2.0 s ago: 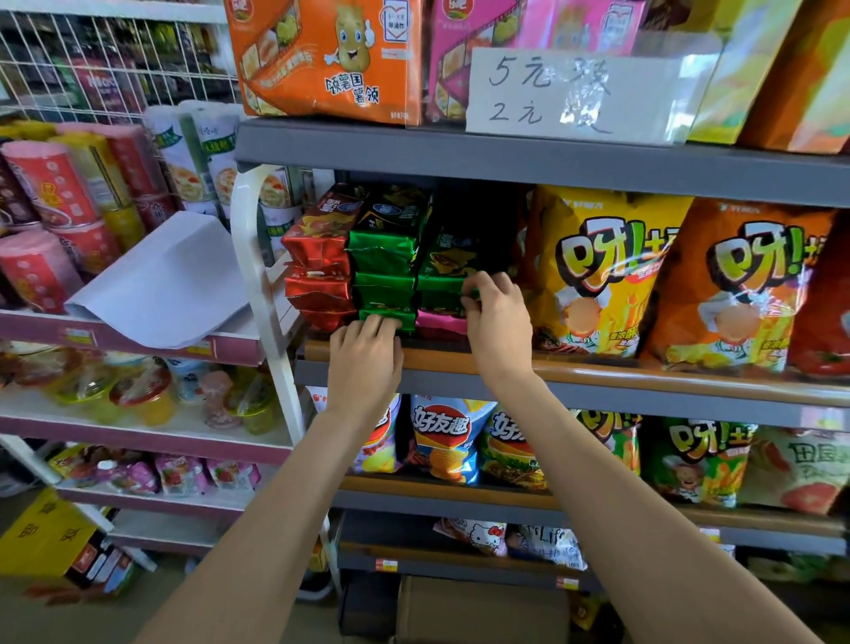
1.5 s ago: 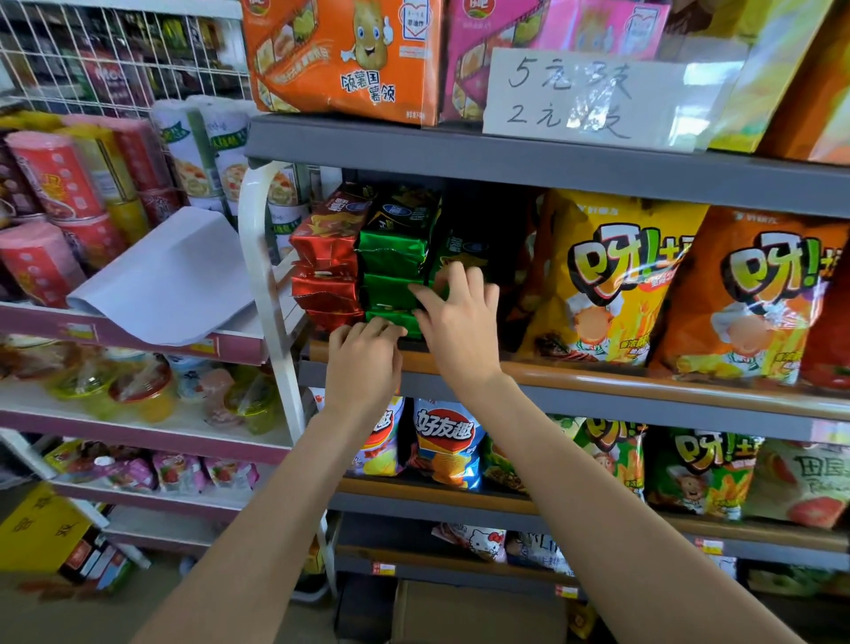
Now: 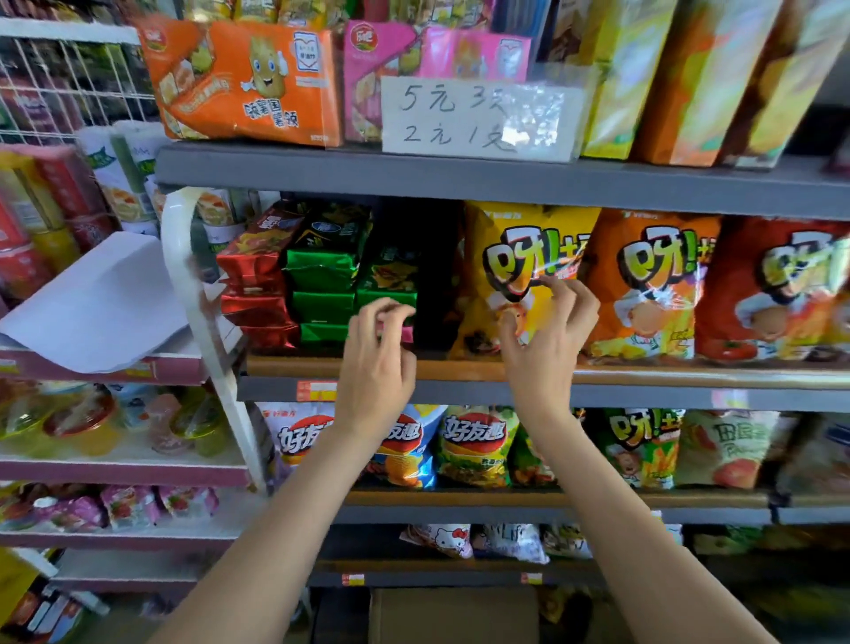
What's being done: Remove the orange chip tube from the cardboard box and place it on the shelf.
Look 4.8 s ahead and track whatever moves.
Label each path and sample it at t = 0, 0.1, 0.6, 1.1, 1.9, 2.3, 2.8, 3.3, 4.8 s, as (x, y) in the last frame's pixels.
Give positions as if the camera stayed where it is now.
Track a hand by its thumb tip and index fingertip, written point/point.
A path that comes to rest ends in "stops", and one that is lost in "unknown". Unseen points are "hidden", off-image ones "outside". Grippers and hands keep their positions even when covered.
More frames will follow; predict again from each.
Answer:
left hand: (397, 344)/(409, 313) (446, 351)/(464, 316) (493, 353)/(508, 318) (621, 351)/(645, 306) (774, 359)/outside (839, 354)/outside outside outside outside
right hand: (512, 310)/(541, 278) (543, 313)/(595, 281) (650, 305)/(697, 277) (733, 314)/(780, 269) outside outside outside outside outside

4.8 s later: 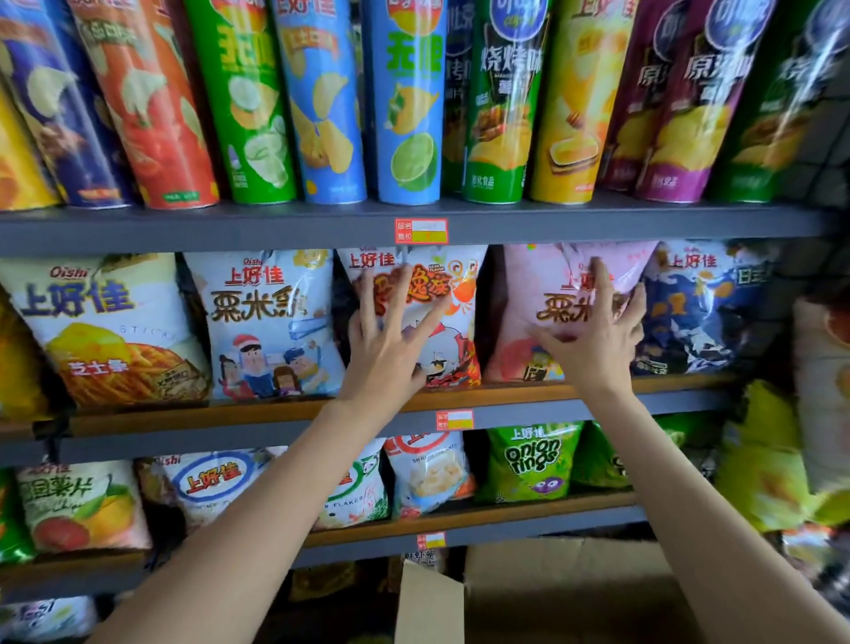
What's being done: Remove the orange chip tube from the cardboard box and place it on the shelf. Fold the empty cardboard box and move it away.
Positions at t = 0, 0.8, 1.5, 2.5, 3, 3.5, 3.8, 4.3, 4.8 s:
large cardboard box with red stripe: (558, 598) (558, 598) (558, 598) outside outside outside outside outside outside
left hand: (414, 371)/(438, 294) (438, 365)/(464, 301) (585, 378)/(611, 298) outside outside unknown
right hand: (533, 325)/(596, 261) (541, 322)/(598, 253) (659, 318)/(741, 271) outside outside unknown

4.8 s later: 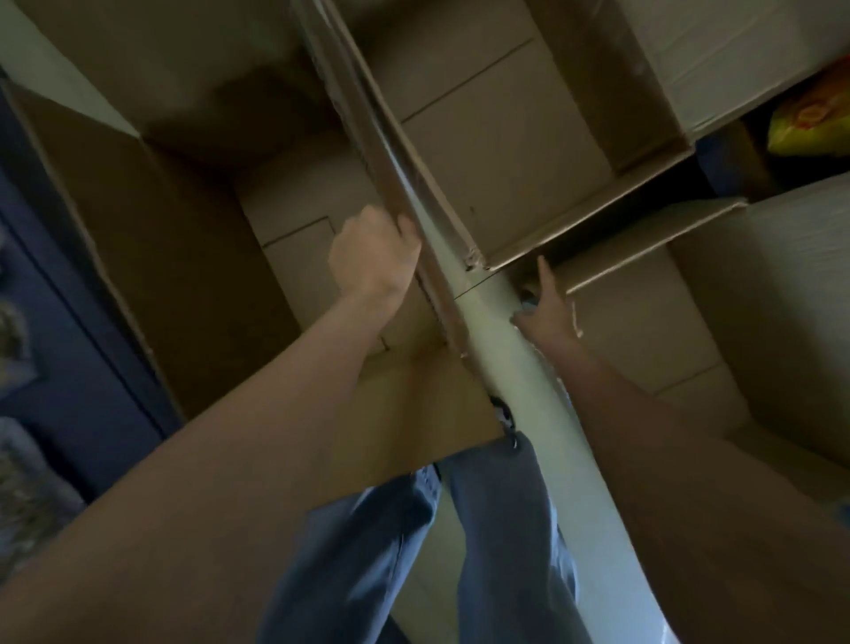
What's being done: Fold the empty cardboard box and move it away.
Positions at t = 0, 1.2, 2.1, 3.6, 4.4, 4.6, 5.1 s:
large cardboard box with red stripe: (272, 252) hidden hidden hidden hidden hidden outside
cardboard box with blue and white label: (691, 359) hidden hidden hidden hidden hidden outside
plain cardboard box with pink mark: (511, 126) hidden hidden hidden hidden hidden outside

